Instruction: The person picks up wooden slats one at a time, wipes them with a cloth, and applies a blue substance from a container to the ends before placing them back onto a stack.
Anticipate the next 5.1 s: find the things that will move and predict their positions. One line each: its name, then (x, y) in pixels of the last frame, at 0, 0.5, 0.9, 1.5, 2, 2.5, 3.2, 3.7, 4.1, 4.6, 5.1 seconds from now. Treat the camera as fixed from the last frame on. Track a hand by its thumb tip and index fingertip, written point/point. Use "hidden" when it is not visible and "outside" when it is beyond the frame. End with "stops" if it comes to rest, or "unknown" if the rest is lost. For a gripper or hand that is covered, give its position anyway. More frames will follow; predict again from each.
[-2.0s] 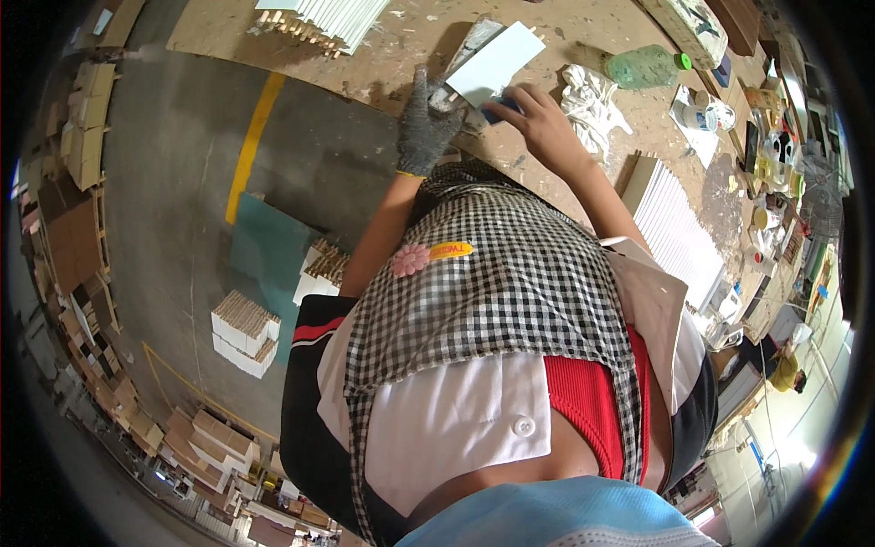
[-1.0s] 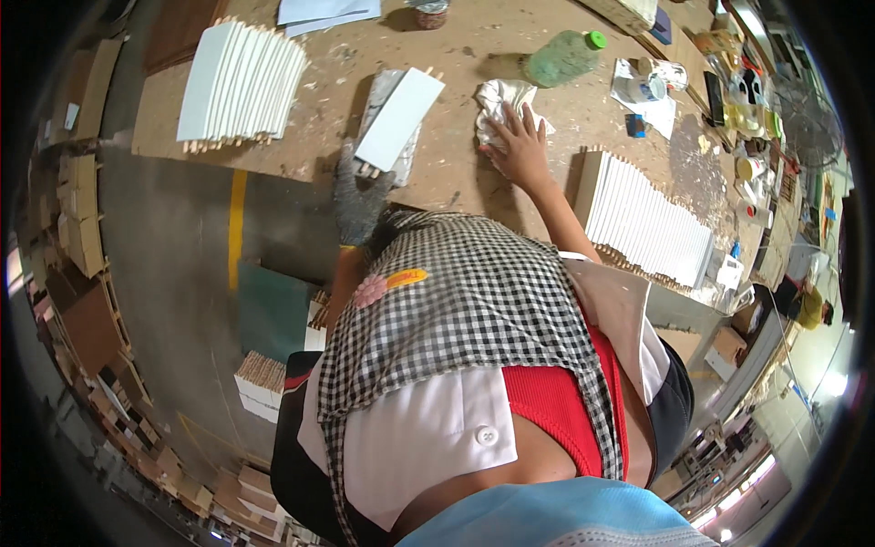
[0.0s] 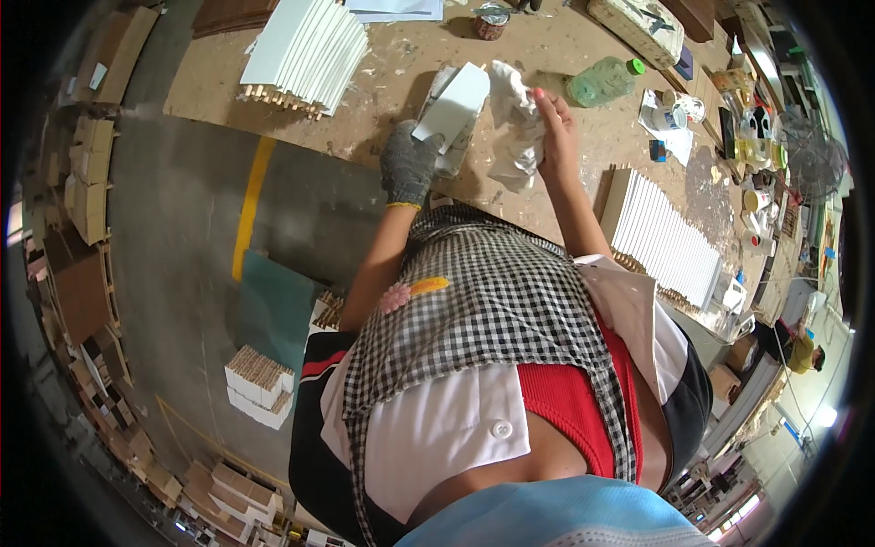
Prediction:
white wooden slat with pegs: (453, 105) (446, 112) (453, 110) (458, 169) (351, 72) (283, 19) (168, 96) stops
white wooden slat with pegs: hidden hidden hidden hidden hidden hidden (563, 171) (511, 138) (339, 118) (402, 121) (415, 112)
white wiping cloth: (517, 123) (509, 117) (491, 94) (483, 156) (612, 102) (609, 251) (609, 280) (624, 222) (562, 188) (427, 84) (440, 75)
left hand: (439, 140)/(417, 127) (427, 147)/(410, 121) (434, 147)/(419, 135) (419, 164)/(433, 156) (345, 134)/(325, 78) (297, 52)/(261, 35) (571, 188)/(545, 163) (506, 152)/(494, 148) (326, 136)/(310, 129) (424, 164)/(362, 131) (432, 154)/(360, 124)
right hand: (536, 97)/(523, 97) (537, 92)/(527, 81) (479, 70)/(474, 64) (447, 128)/(458, 133) (628, 84)/(617, 72) (646, 216)/(624, 204) (610, 252)/(592, 261) (636, 204)/(607, 182) (553, 127)/(524, 112) (402, 99)/(387, 81) (418, 94)/(403, 73)

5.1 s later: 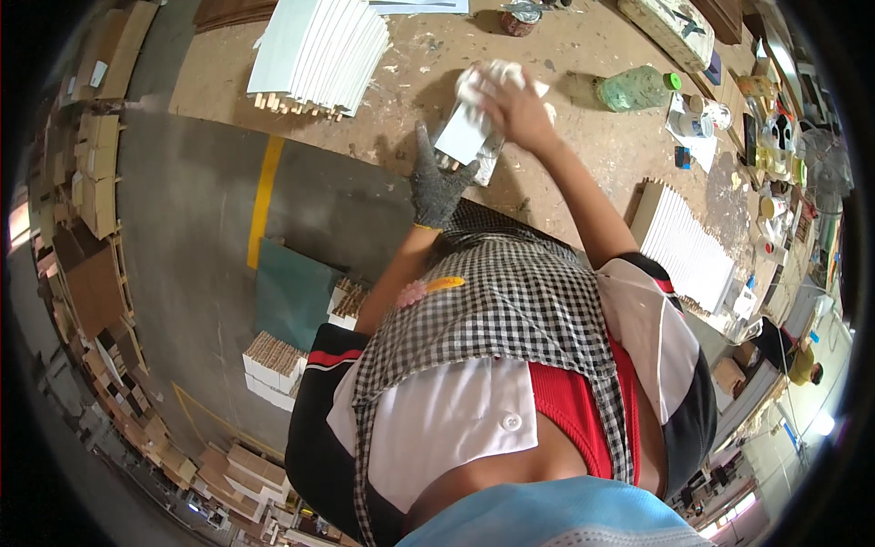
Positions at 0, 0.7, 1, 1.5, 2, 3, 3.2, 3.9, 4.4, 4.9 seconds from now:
white wooden slat with pegs: (473, 123) (456, 100) (415, 102) (427, 110) (433, 111) (468, 115) (458, 125) (452, 122) (447, 137) (453, 122)
white wiping cloth: (498, 93) (550, 155) (553, 128) (506, 102) (488, 68) (521, 90) (449, 127) (452, 160) (465, 100) (457, 150)
left hand: (480, 162)/(424, 123) (444, 133)/(421, 126) (432, 145)/(421, 128) (442, 151)/(414, 134) (446, 155)/(403, 131) (437, 153)/(439, 145) (431, 164)/(430, 155) (439, 172)/(422, 147) (457, 174)/(406, 147) (449, 166)/(411, 140)
right hand: (479, 108)/(470, 87) (573, 139)/(558, 125) (579, 107)/(562, 97) (514, 89)/(500, 82) (483, 36)/(487, 34) (529, 52)/(524, 53) (458, 134)/(458, 129) (437, 181)/(425, 163) (463, 103)/(464, 84) (436, 178)/(421, 157)

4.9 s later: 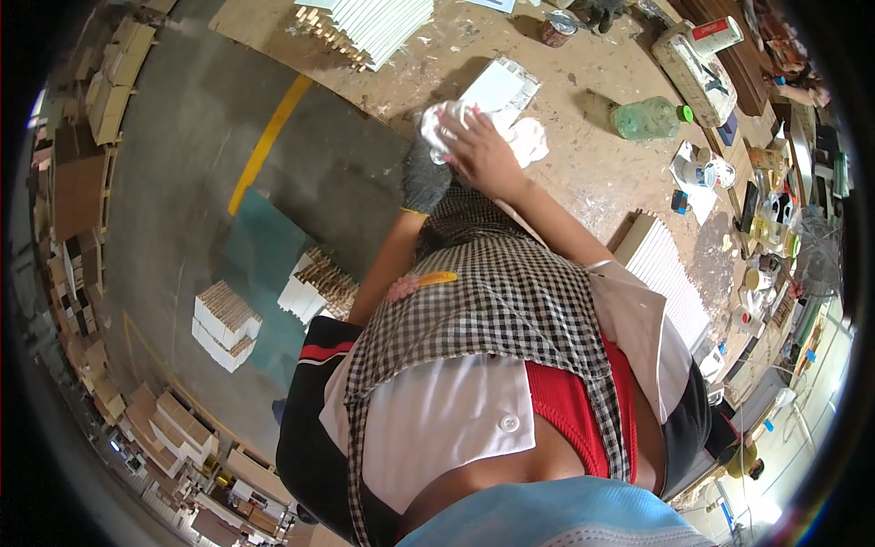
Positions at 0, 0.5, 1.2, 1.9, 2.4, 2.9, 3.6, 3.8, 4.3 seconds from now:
white wiping cloth: (474, 134) (550, 199) stops
small blue scraper: (680, 201) (680, 201) (537, 119) (446, 96) (567, 62) (548, 50) (542, 64) (542, 79) (558, 99)
left hand: (465, 146)/(433, 108) (469, 150)/(443, 115) (467, 137)/(432, 100) (472, 140)/(451, 105) (481, 143)/(446, 106) (475, 143)/(443, 111) (474, 142)/(439, 110) stops
right hand: (449, 154)/(440, 128) (626, 163)/(626, 159) (540, 134)/(532, 104) (474, 98)/(444, 88) (570, 72)/(564, 52) (553, 57)/(541, 40) (542, 76)/(538, 53) (538, 94)/(538, 72) (552, 113)/(551, 91)

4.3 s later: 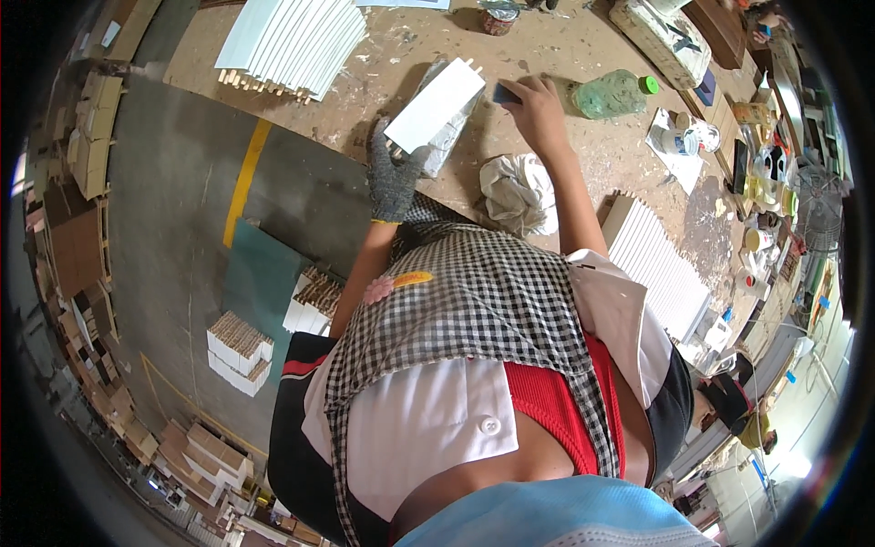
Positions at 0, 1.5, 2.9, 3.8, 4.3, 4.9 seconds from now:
white wooden slat with pegs: (435, 107) (440, 114) (344, 84) stops
white wooden slat with pegs: hidden hidden (584, 197) (422, 116) stops
white wiping cloth: (518, 193) (518, 86) (563, 263) (418, 125) (438, 107) (429, 159)
small blue scraper: (506, 93) (635, 151) stops
left hand: (428, 149)/(386, 121) (439, 155)/(395, 116) (570, 212)/(562, 201) (412, 155)/(385, 131) (425, 165)/(370, 137) (383, 158)/(385, 139)
right hand: (507, 104)/(504, 81) (525, 60)/(525, 58) (558, 260)/(575, 248) (403, 152)/(391, 128) (414, 134)/(412, 111) (420, 185)/(394, 173)

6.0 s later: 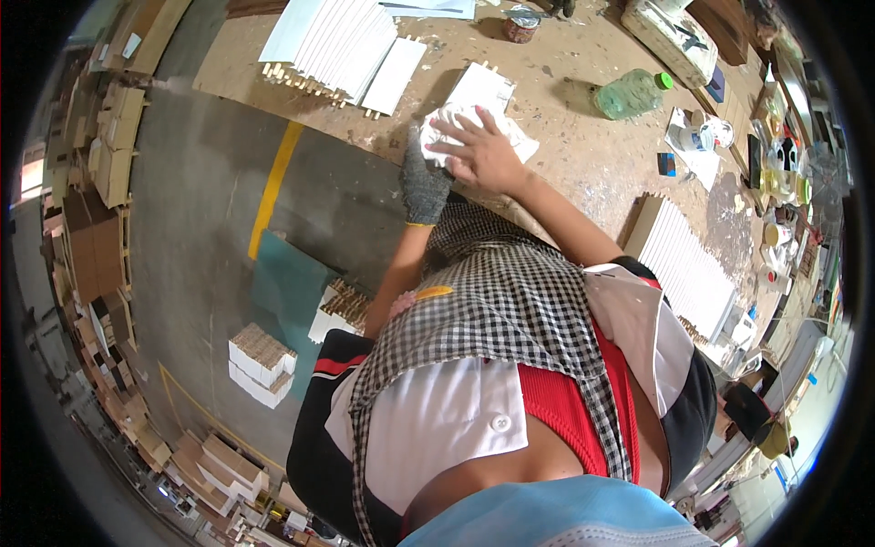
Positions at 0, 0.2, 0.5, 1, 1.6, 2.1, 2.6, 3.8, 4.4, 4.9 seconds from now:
white wooden slat with pegs: (470, 105) (472, 93) (464, 99) (461, 104) (462, 104) (465, 102) (462, 120) (398, 76) (387, 67) (386, 76)
white wiping cloth: (472, 135) (477, 129) (514, 116) (493, 81) (499, 85) (495, 139) (535, 143) (555, 212) (571, 255) (580, 298)
left hand: (455, 155)/(417, 124) (455, 139)/(430, 111) (470, 146)/(417, 110) (469, 149)/(420, 114) (466, 145)/(420, 110) (460, 146)/(424, 118) (453, 154)/(440, 145) (370, 120)/(353, 111) (403, 83)/(362, 68) (603, 229)/(605, 207)
right hand: (455, 155)/(436, 144) (458, 143)/(445, 131) (481, 109)/(477, 99) (493, 92)/(479, 72) (504, 102)/(497, 93) (477, 161)/(459, 142) (550, 124)/(541, 121) (564, 185)/(555, 175) (577, 232)/(581, 224) (583, 256)/(619, 251)

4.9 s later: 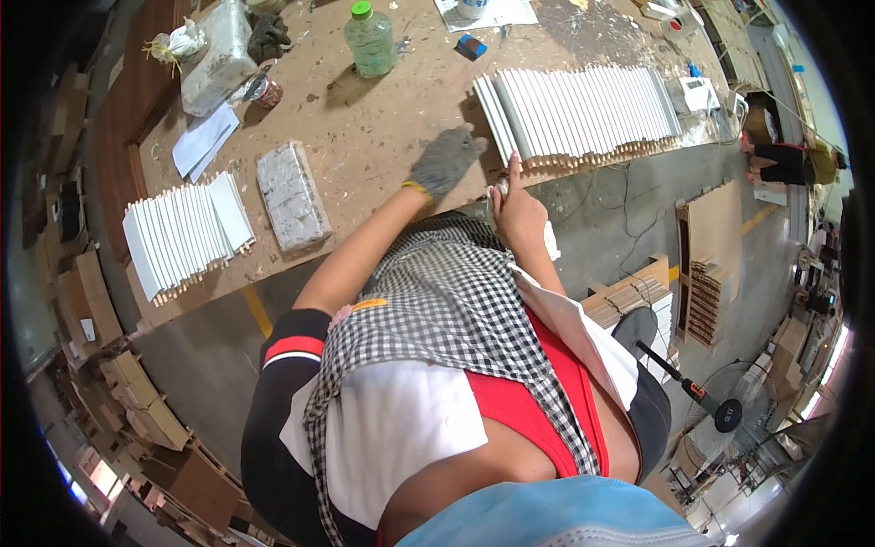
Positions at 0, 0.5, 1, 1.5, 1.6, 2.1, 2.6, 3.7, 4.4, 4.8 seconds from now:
white wooden slat with pegs: (494, 122) (457, 130) (278, 192) (315, 172) (324, 168) (312, 171) (317, 176) (325, 181) (320, 185) (293, 198)
white wiping cloth: (526, 226) (505, 207) (477, 120) outside outside (446, 70) (363, 10) (341, 147) (341, 140) (327, 170)
green plastic bottle: (369, 40) (369, 40) (369, 40) (375, 40) (373, 36) outside (358, 48) (341, 45) stops
left hand: (485, 152)/(474, 131) (458, 140)/(450, 140) (265, 209)/(263, 197) (301, 177)/(300, 180) (313, 171)/(306, 172) (333, 221)/(286, 218) (353, 214)/(301, 214) (351, 215)/(303, 217) (350, 215)/(299, 218) (315, 223)/(273, 220)
right hand: (493, 190)/(519, 154) (491, 189)/(516, 147) (473, 94)/(470, 81) (366, 16)/outside (364, 3)/outside (454, 18)/(437, 21) (356, 16)/outside (337, 153)/(342, 151) (351, 164)/(339, 165) (324, 163)/(314, 151)

